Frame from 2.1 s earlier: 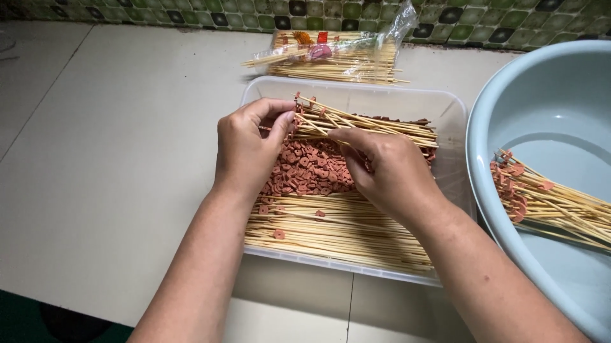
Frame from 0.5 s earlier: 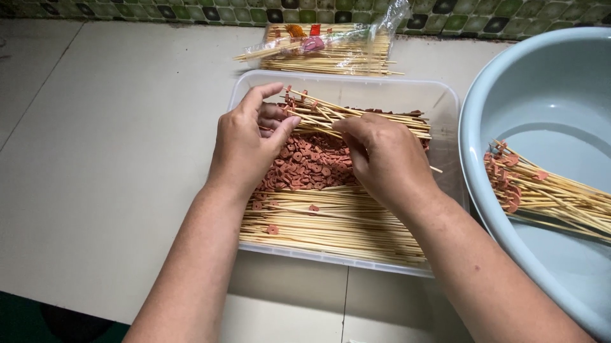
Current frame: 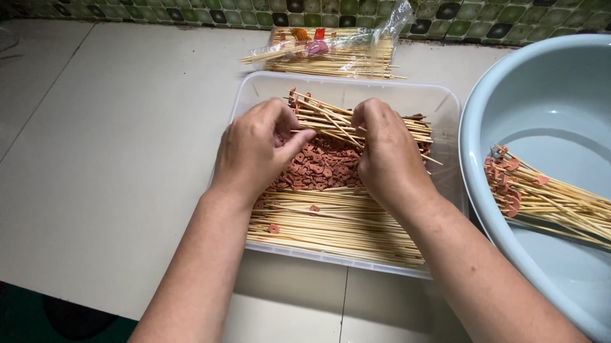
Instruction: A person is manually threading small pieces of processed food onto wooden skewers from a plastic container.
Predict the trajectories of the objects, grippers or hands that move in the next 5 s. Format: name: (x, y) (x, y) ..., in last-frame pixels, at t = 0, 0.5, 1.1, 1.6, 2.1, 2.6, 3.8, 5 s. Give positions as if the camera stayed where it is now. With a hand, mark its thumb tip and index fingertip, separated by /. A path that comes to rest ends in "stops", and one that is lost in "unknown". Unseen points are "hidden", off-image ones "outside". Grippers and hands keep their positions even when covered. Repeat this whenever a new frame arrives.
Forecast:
wooden skewer: hidden hidden hidden (361, 208) (368, 204) (361, 198) stops
left hand: (302, 132)/(294, 125) (319, 199)/(315, 189) (314, 182)/(312, 181) (310, 174)/(311, 169) (310, 172)/(313, 166) (305, 155)/(303, 157) (313, 181)/(313, 171) (309, 153)/(319, 140)
right hand: (379, 139)/(356, 122) (370, 143)/(355, 133) (326, 224)/(332, 215) (326, 212)/(333, 208) (331, 199)/(336, 194) (332, 193)/(336, 191) (335, 200)/(327, 190) (334, 193)/(330, 185)

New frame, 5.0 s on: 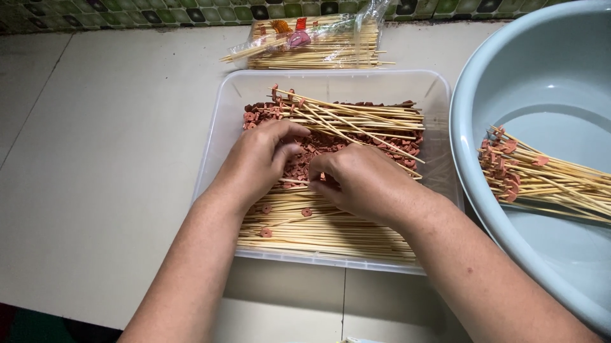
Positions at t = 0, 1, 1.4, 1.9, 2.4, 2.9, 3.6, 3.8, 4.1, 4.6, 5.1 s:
wooden skewer: (353, 191) (334, 146) (334, 147) (339, 148) (362, 137) (359, 113) (352, 122) (352, 127) stops
small pink sausage slice: (302, 141) (268, 102) (268, 100) (280, 106) (280, 103) (275, 91) (277, 88) hidden hidden hidden hidden
left hand: (295, 150)/(304, 136) (263, 107)/(269, 93) (263, 106)/(267, 90) (274, 111)/(278, 104) (273, 112)/(275, 101) (269, 106)/(267, 90) (304, 161)/(311, 153) (305, 178)/(313, 165) (305, 182)/(310, 167) (307, 183)/(303, 176) (309, 178)/(305, 174)
right hand: (322, 190)/(318, 182) (334, 145)/(315, 134) (334, 145)/(315, 134) (336, 145)/(316, 133) (339, 134)/(337, 119) (359, 123)/(339, 125) (361, 140)/(351, 128) (322, 166)/(315, 165) (324, 224)/(324, 216) (323, 225)/(323, 220) (322, 224)/(324, 221)

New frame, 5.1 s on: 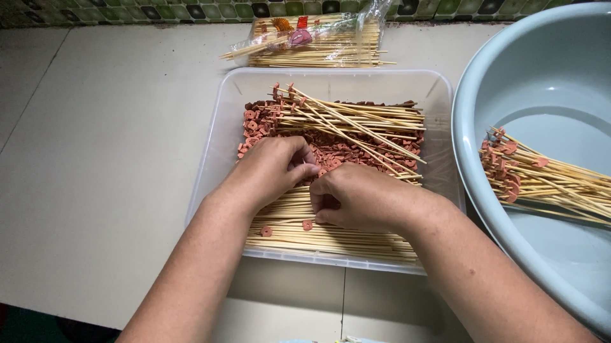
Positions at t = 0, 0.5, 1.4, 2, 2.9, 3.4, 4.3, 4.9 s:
wooden skewer: hidden hidden (346, 200) (344, 130) (336, 134) (362, 147) (339, 117) (344, 103)
small pink sausage slice: hidden hidden (300, 143) (274, 101) (267, 93) (283, 104) (260, 87) (275, 79)
left hand: (309, 175)/(305, 172) (304, 166)/(311, 157) (289, 144)/(302, 140) (267, 106)/(275, 99) (268, 100)/(265, 86) (279, 111)/(278, 104) (267, 100)/(254, 77) (265, 101)/(246, 70)
right hand: (322, 221)/(324, 218) (320, 218)/(326, 218) (323, 205)/(325, 203) (336, 137)/(322, 121) (338, 141)/(316, 125) (339, 143)/(318, 130) (362, 123)/(341, 121) (365, 134)/(348, 115)

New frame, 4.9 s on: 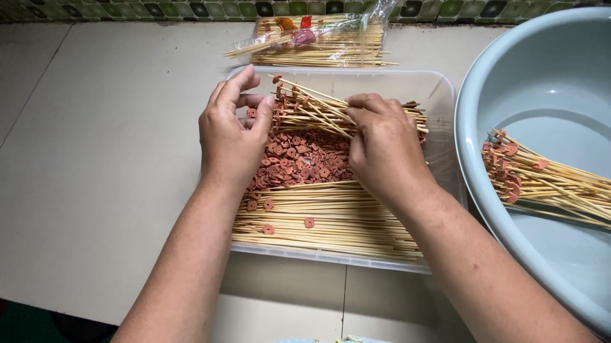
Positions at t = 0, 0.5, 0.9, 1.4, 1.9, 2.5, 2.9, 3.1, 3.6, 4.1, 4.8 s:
wooden skewer: (346, 104) (355, 119) (358, 126) (358, 126) (358, 126) hidden hidden hidden hidden hidden hidden
wooden skewer: hidden hidden hidden hidden (348, 204) (343, 159) (344, 152) (344, 151) (348, 151) (351, 107) (356, 122)
small pink sausage slice: hidden hidden hidden hidden (317, 160) (282, 108) (280, 107) (282, 108) (289, 104) (285, 69) (291, 86)
left hand: (266, 101)/(248, 69) (301, 166)/(306, 157) (306, 179)/(310, 170) (309, 183)/(307, 176) (308, 164)/(317, 161) (270, 111)/(285, 106) (275, 113)/(276, 99) (275, 114)/(278, 107) (286, 114)/(287, 99) (285, 116)/(289, 111) (304, 167)/(311, 153)
right hand: (366, 136)/(349, 116) (360, 148)/(358, 125) (325, 215)/(327, 207) (325, 219)/(329, 215) (325, 212)/(325, 211) (331, 156)/(313, 142) (336, 150)/(314, 134) (337, 148)/(315, 131) (341, 147)/(321, 123) (375, 132)/(346, 117) (355, 140)/(349, 124)

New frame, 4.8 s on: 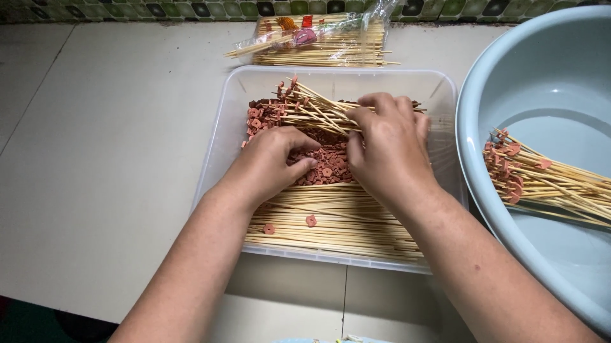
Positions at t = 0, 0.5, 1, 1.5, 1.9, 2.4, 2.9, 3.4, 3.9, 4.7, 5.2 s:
wooden skewer: hidden hidden hidden hidden hidden (340, 164) (338, 139) (341, 140) (343, 144) (361, 113) (364, 109)
small pink sausage slice: hidden hidden hidden (320, 159) (326, 148) (281, 95) (276, 90) (283, 92) (290, 96) (292, 71) (292, 80)
left hand: (307, 164)/(314, 150) (312, 173)/(318, 162) (315, 183)/(320, 167) (314, 167)/(310, 167) (314, 153)/(320, 156) (277, 96)/(277, 105) (270, 94)/(275, 95) (275, 99)/(278, 91) (289, 106)/(288, 90) (307, 160)/(312, 150) (311, 177)/(316, 161)
right hand: (358, 137)/(352, 121) (329, 214)/(333, 207) (328, 213)/(330, 207) (329, 211)/(328, 206) (332, 209)/(328, 204) (326, 162)/(323, 154) (336, 141)/(316, 120) (339, 138)/(315, 119) (339, 140)/(318, 121) (381, 131)/(347, 121) (369, 138)/(348, 119)

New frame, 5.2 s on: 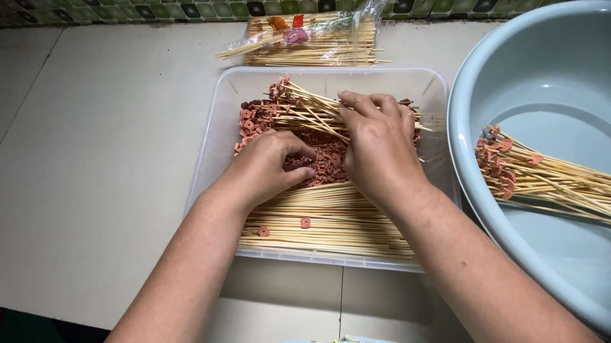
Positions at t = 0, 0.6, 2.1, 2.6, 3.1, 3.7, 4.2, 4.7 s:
wooden skewer: (357, 108) (354, 122) (354, 122) (354, 122) hidden hidden hidden hidden
wooden skewer: hidden hidden hidden (343, 200) (350, 161) (341, 134) stops
small pink sausage slice: hidden hidden (328, 161) (313, 153) (290, 115) (267, 91) (274, 92) (282, 92)
left hand: (306, 176)/(311, 161) (308, 178)/(306, 173) (319, 166)/(319, 160) (302, 157)/(307, 154) (281, 119)/(284, 120) (257, 93)/(262, 94) (264, 93)/(271, 90) (273, 102)/(277, 91)
right hand: (362, 136)/(341, 118) (321, 219)/(324, 215) (324, 215)/(330, 213) (321, 205)/(326, 206) (322, 163)/(322, 155) (335, 136)/(327, 137) (339, 133)/(329, 132) (339, 136)/(331, 133)

